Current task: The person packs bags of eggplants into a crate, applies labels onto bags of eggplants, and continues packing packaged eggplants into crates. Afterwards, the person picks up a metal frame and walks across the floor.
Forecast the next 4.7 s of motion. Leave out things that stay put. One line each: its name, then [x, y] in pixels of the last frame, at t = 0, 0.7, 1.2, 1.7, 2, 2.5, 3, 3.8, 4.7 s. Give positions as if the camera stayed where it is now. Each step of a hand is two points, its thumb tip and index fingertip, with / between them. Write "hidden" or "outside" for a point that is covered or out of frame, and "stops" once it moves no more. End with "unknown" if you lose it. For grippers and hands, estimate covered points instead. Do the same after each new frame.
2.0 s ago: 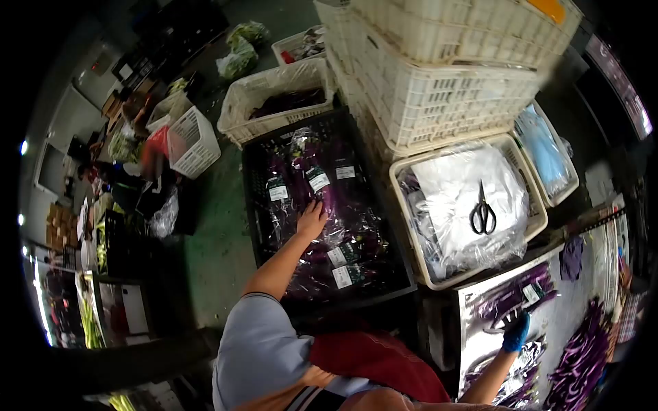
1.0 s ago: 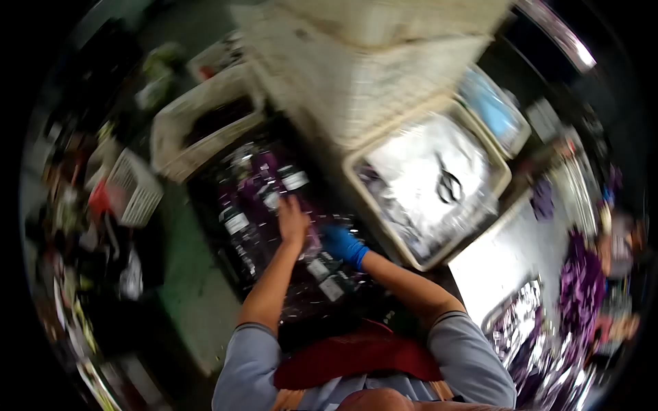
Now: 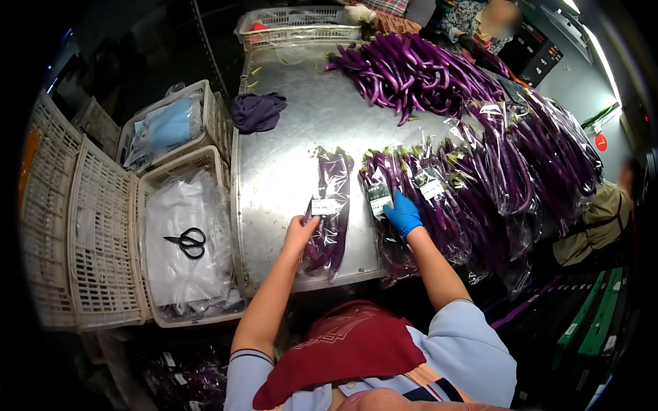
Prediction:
labeled bag of eggplants: [329, 214] [206, 307] [231, 386] [225, 383] [225, 389] [217, 397] [217, 397] [220, 393] [213, 400]
labeled bag of eggplants: [385, 211] [355, 225] [293, 195] [191, 392] [231, 396] [235, 399] [236, 393] [244, 394] [229, 399]
left hand: [316, 218]/[309, 218] [208, 341]/[197, 317] [235, 403]/[232, 392] [226, 393]/[222, 390] [222, 399]/[218, 393] outside/[231, 406] outside/[231, 406] [230, 404]/[226, 406] outside
right hand: [384, 206]/[392, 201] [353, 192]/[354, 196] [324, 160]/[317, 144] [182, 363]/[178, 354] [251, 397]/[250, 397] [239, 388]/[222, 384] [239, 366]/[223, 363] [215, 366]/[210, 364] [229, 362]/[217, 377]

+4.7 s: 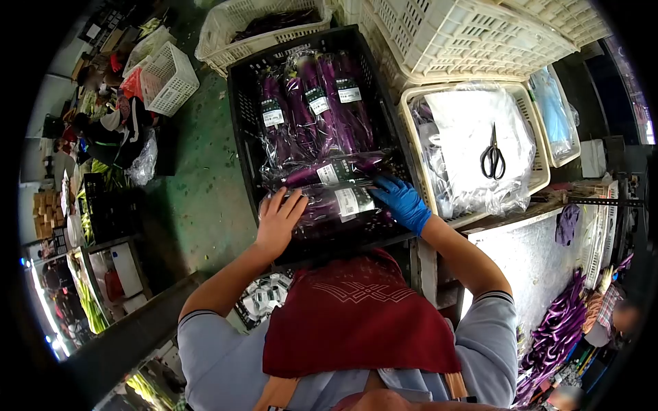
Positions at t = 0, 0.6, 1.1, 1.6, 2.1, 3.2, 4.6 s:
labeled bag of eggplants: [335, 203] [337, 206] [332, 205] [320, 154] [343, 114] [357, 114] [357, 114]
labeled bag of eggplants: hidden hidden hidden hidden hidden [488, 373] [348, 211]
left hand: [287, 220]/[305, 198] [309, 224]/[319, 199] [325, 212]/[327, 204] [294, 154]/[287, 134] [344, 122]/[325, 108] [336, 171]/[337, 157] [335, 209]/[348, 197]
right hand: [388, 207]/[367, 190] [393, 217]/[373, 191] [387, 212]/[373, 189] [412, 178]/[423, 148] [402, 226]/[401, 216] [511, 340]/[522, 344] [345, 240]/[339, 231]

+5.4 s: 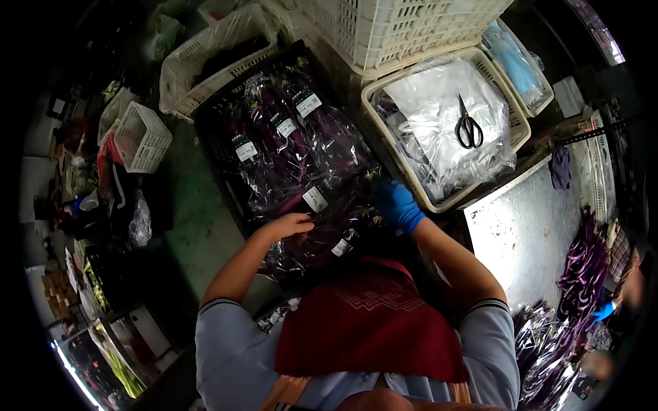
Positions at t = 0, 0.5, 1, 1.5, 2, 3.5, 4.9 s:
left hand: [314, 226]/[313, 229] [288, 241]/[287, 222] [274, 248]/[278, 244] [331, 261]/[333, 232] [326, 250]/[332, 230] [316, 155]/[306, 146] [314, 215]/[310, 196]
right hand: [371, 197]/[374, 192] [369, 204]/[364, 191] [371, 216]/[365, 194] [367, 221]/[362, 191] [454, 248]/[465, 227] [521, 315]/[534, 310] [366, 246]/[363, 238]

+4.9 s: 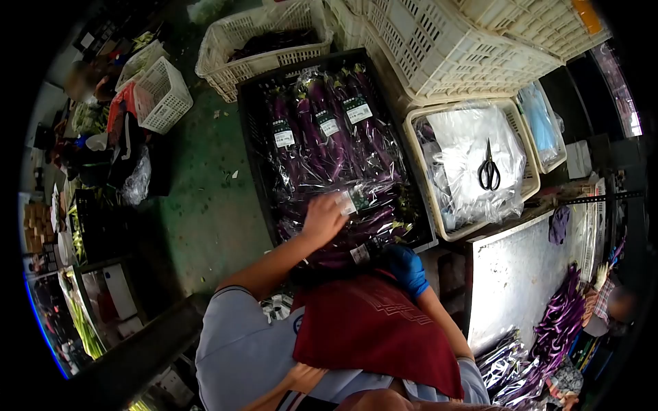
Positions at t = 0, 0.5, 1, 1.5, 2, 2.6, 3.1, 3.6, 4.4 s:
labeled bag of eggplants: [342, 203] [343, 199] [347, 199] [347, 199] [347, 199] [347, 199] [347, 199] [346, 200] [320, 220]
labeled bag of eggplants: [350, 241] [350, 241] [350, 241] [350, 241] [350, 241] [350, 238] [361, 233] [274, 148] [226, 175]
left hand: [345, 218]/[346, 199] [338, 198]/[333, 190] [373, 121]/[367, 128] [372, 118]/[371, 117] [354, 132]/[351, 133] [358, 262]/[360, 232] [359, 241]/[363, 220] [269, 159]/[300, 148] [218, 191]/[237, 179]
right hand: [387, 258]/[386, 249] [393, 247]/[392, 242] [393, 247]/[393, 241] [394, 247]/[392, 240] [394, 245]/[392, 236] [397, 238]/[396, 226] [399, 222]/[396, 207] [379, 200]/[371, 187] [353, 212]/[348, 206]

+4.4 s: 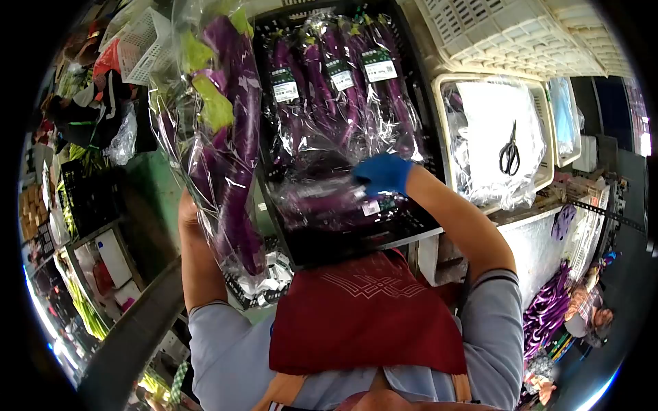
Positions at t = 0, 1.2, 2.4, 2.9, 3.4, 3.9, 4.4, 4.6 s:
labeled bag of eggplants: [327, 193] [355, 167] stops
labeled bag of eggplants: [214, 144] [358, 220] hidden hidden hidden hidden hidden hidden
clear bag of eggplants: hidden hidden [482, 363] [504, 295] [499, 271] stops
clear bag of eggplants: hidden hidden hidden [489, 350] [495, 323] [491, 302] stops
left hand: [202, 180]/[227, 155] [378, 220]/[374, 209] [491, 321]/[496, 318] [514, 300]/[509, 301] [515, 269]/[514, 267] [502, 282]/[508, 275] [436, 305]/[445, 307] [389, 298]/[393, 298]
right hand: [368, 188]/[362, 180] [468, 229]/[469, 220] [485, 371]/[485, 368] [490, 349]/[492, 353] [496, 329]/[496, 325] [498, 318]/[494, 317] [353, 302]/[354, 300] [334, 283]/[333, 281]

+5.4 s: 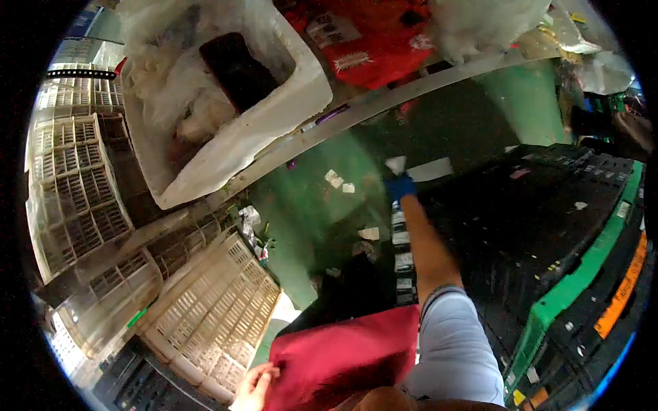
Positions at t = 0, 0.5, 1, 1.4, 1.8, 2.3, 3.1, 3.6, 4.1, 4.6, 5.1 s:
paper strip of labels: [400, 216] [277, 332] hidden hidden hidden hidden hidden hidden hidden hidden hidden
left hand: [269, 377]/[270, 368] [323, 373]/[316, 355] unknown
right hand: [386, 181]/[398, 173] outside unknown

